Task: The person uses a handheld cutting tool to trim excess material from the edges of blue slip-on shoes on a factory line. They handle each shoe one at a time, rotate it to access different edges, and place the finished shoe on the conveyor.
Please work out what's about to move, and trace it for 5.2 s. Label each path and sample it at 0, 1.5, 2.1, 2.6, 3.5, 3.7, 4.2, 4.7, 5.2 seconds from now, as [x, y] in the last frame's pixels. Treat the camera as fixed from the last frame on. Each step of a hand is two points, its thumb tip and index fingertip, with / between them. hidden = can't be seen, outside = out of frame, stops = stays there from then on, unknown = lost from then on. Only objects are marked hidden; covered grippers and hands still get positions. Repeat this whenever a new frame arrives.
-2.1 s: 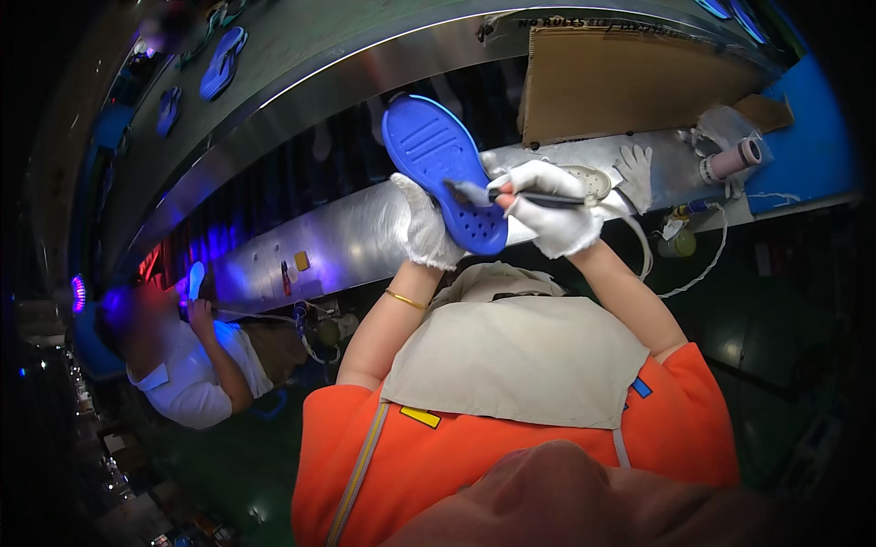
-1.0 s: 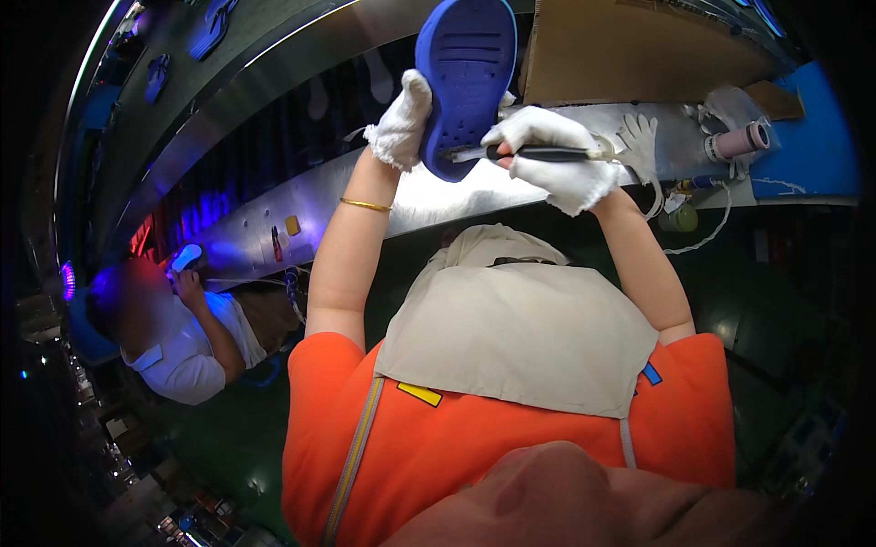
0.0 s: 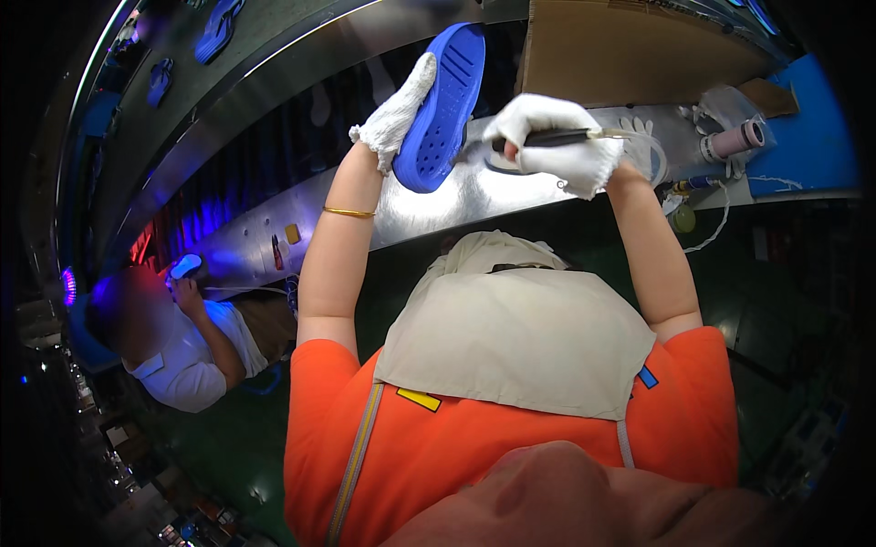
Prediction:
black-handled brush tool with hose: [541, 139] [522, 156] [532, 152] [526, 153] [518, 164] [525, 150] [537, 139] [521, 175] [533, 146]
blue shoe sole: [441, 108] [453, 130] [448, 93] [436, 90] [476, 90] [491, 116] [485, 133] [457, 92] [460, 116]
left hand: [429, 56]/[462, 74] [381, 115]/[458, 94] [379, 107]/[460, 73] [368, 102]/[452, 70] [421, 60]/[478, 73] [454, 71]/[484, 93] [477, 85]/[501, 118] [393, 95]/[468, 82] [411, 119]/[467, 98]
right hand: [518, 156]/[513, 151] [495, 168]/[494, 150] [503, 157]/[506, 146] [501, 165]/[502, 155] [502, 180]/[498, 171] [513, 174]/[507, 164] [529, 164]/[519, 150] [499, 186]/[497, 182] [504, 152]/[503, 146]

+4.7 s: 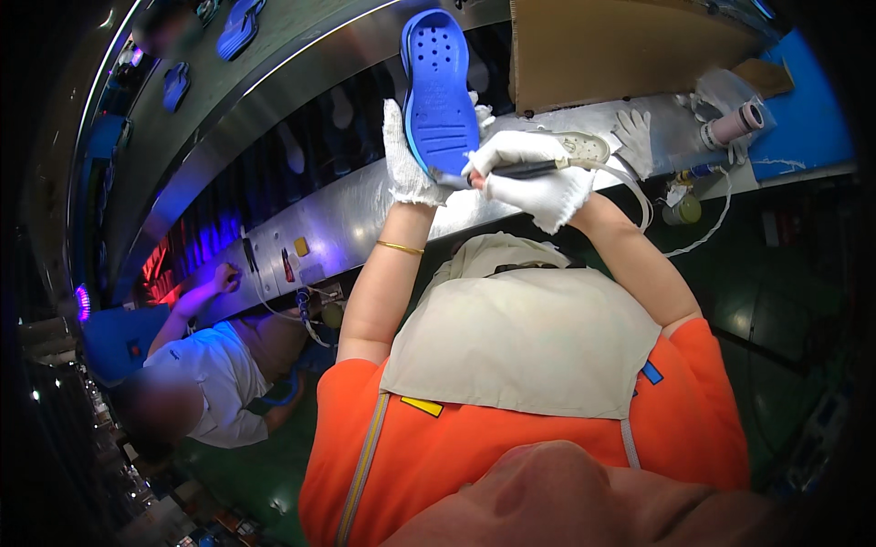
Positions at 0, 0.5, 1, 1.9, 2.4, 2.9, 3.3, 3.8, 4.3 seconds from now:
black-handled brush tool with hose: [509, 171] [517, 141] [523, 91] [552, 146] [584, 108] [578, 134] [591, 117] [523, 118] [504, 186]
blue shoe sole: [441, 96] [446, 119] [466, 117] [436, 93] outside outside outside outside hidden
blue shoe sole: [241, 25] [241, 25] [241, 25] [241, 25] [241, 25] outside [248, 35] [470, 168] [457, 180]
left hand: [385, 105]/[456, 87] [404, 126]/[456, 103] [416, 120]/[471, 103] [384, 91]/[436, 77] outside [257, 2]/[243, 4] [240, 23]/[275, 3] [388, 134]/[455, 106] [389, 133]/[455, 118]
right hand: [489, 183]/[486, 179] [490, 149]/[487, 143] [499, 94]/[501, 84] [534, 137]/[527, 131] [566, 114]/[568, 100] [559, 134]/[561, 119] [572, 122]/[575, 101] [490, 123]/[490, 102] [485, 183]/[482, 166]

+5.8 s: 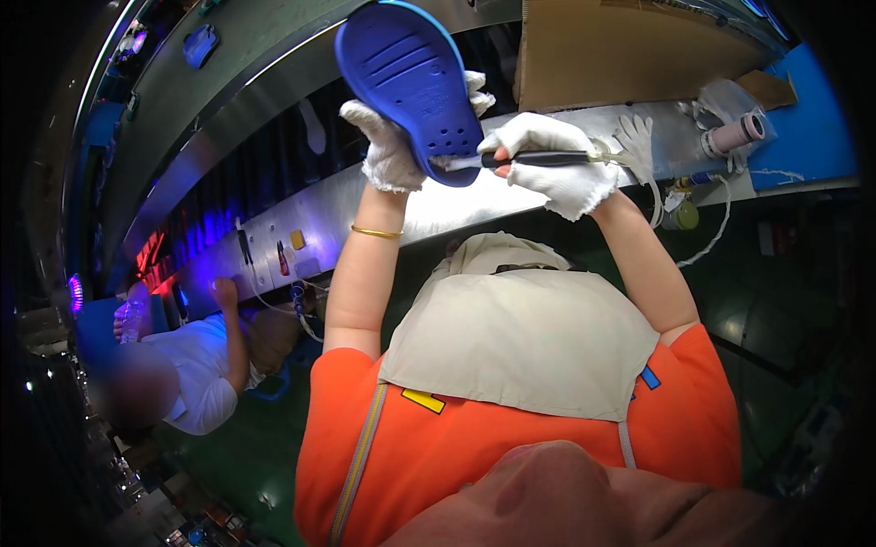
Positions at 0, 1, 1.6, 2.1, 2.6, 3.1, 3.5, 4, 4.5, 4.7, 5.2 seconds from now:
black-handled brush tool with hose: [527, 159] [528, 145] [542, 135] [536, 147] [519, 164] [524, 158] [520, 175] [528, 163] [522, 168] [514, 163] [532, 154]
blue shoe sole: [415, 93] [443, 116] [421, 143] [479, 148] [453, 122] [444, 93] [434, 76] [435, 74] [465, 77] [476, 92] [486, 129]
left hand: [328, 120]/[456, 68] [428, 61]/[467, 84] [373, 109]/[438, 105] [424, 119]/[480, 107] [391, 103]/[471, 87] [376, 105]/[462, 71] [367, 102]/[449, 61] [370, 78]/[455, 54] [395, 56]/[480, 57] [432, 57]/[483, 75] [474, 87]/[497, 117]
right hand: [504, 176]/[501, 158] [506, 165]/[500, 156] [524, 144]/[524, 129] [511, 150]/[510, 134] [501, 170]/[500, 157] [506, 159]/[507, 147] [498, 182]/[498, 170] [505, 177]/[506, 166] [506, 182]/[503, 169] [499, 180]/[492, 167] [518, 177]/[509, 168]

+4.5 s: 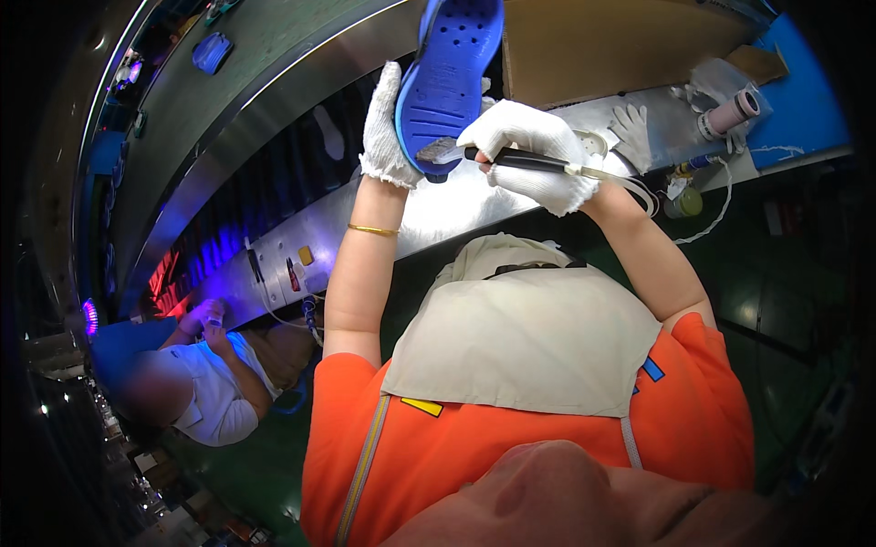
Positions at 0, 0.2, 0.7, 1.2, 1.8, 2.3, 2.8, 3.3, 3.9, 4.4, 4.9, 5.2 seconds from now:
black-handled brush tool with hose: [509, 159] [504, 156] [522, 148] [556, 137] [505, 157] [504, 149] [527, 95] [538, 124] [584, 92] [579, 107] [549, 109] [573, 106]
blue shoe sole: [449, 79] [462, 92] [475, 127] [471, 133] [450, 116] [451, 118] [457, 114] [445, 102] outside stops
blue shoe sole: [211, 52] [211, 52] [211, 52] [211, 52] [211, 52] [211, 52] [211, 52] [211, 52] [211, 52] [234, 51] [241, 31] [252, 64]
left hand: [382, 66]/[462, 59] [417, 64]/[468, 76] [460, 89]/[487, 116] [436, 96]/[480, 111] [402, 121]/[460, 100] [404, 123]/[460, 103] [402, 119]/[453, 92] [388, 99]/[444, 83] outside [260, 26]/[256, 32] [253, 36]/[224, 43] [264, 67]/[277, 52]
right hand: [496, 174]/[490, 162] [490, 175]/[482, 162] [510, 171]/[501, 163] [545, 163]/[537, 152] [482, 167]/[480, 158] [481, 153]/[477, 146] [500, 105]/[499, 94] [523, 122]/[514, 115] [570, 102]/[569, 83] [562, 114]/[564, 99] [539, 120]/[540, 108] [553, 113]/[555, 100]

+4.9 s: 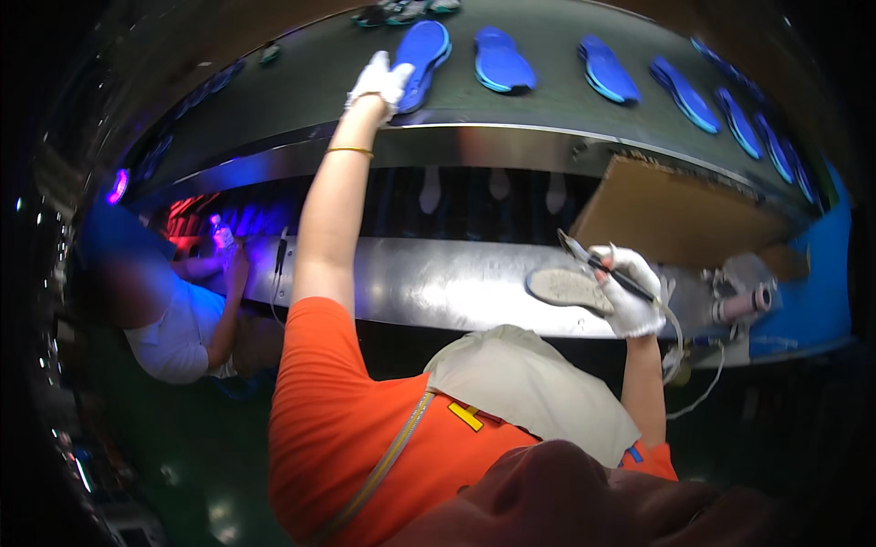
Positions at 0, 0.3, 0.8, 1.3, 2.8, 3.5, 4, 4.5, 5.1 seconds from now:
black-handled brush tool with hose: [612, 271] [629, 276] [605, 262] [586, 295] [587, 293] [579, 301] [592, 281] [598, 282] [603, 279]
blue shoe sole: [419, 63] [429, 114] [556, 286] [555, 287] [543, 217] [555, 239] [552, 237] [513, 265] [556, 270]
left hand: [414, 67]/[384, 53] [423, 111]/[436, 103] [501, 230]/[553, 229] [515, 231]/[556, 240] [464, 202]/[566, 207] [547, 191]/[564, 223] [546, 185]/[561, 212] [485, 215]/[529, 237] [514, 224]/[559, 235]
right hand: [600, 276]/[606, 268] [614, 275]/[619, 266] [584, 259]/[592, 244] [572, 290]/[579, 279] [569, 295]/[577, 286] [562, 312]/[561, 303] [573, 291]/[577, 288] [584, 285]/[590, 273] [582, 278]/[587, 267]

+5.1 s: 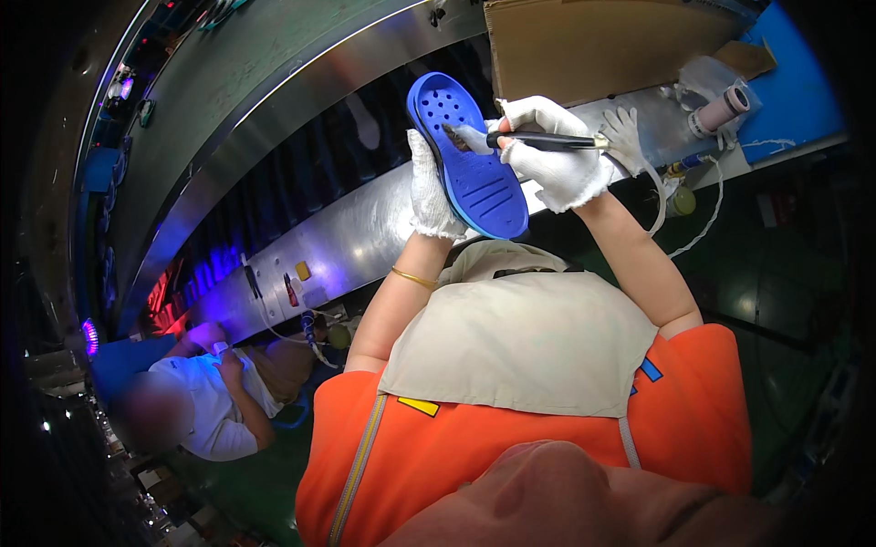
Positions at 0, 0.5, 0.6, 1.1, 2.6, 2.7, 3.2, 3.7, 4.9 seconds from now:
black-handled brush tool with hose: [527, 139] [508, 177] [519, 153] [503, 167] [512, 155] [512, 157] [554, 148] [521, 162] [536, 122]
blue shoe sole: [467, 157] [429, 143] [428, 139] [422, 105] [474, 132] [471, 140] [477, 146] [445, 124] [459, 141]
left hand: [404, 134]/[464, 117] [368, 130]/[441, 105] [359, 135]/[438, 101] [359, 133]/[432, 87] [452, 92]/[480, 114] [459, 96]/[484, 121] [444, 102]/[481, 123] [397, 123]/[462, 105] [406, 143]/[466, 121]
right hand: [501, 151]/[501, 136] [485, 187]/[484, 176] [495, 164]/[493, 153] [485, 180]/[484, 168] [499, 184]/[489, 173] [503, 184]/[492, 172] [539, 174]/[527, 166] [495, 183]/[490, 176] [506, 125]/[501, 112]

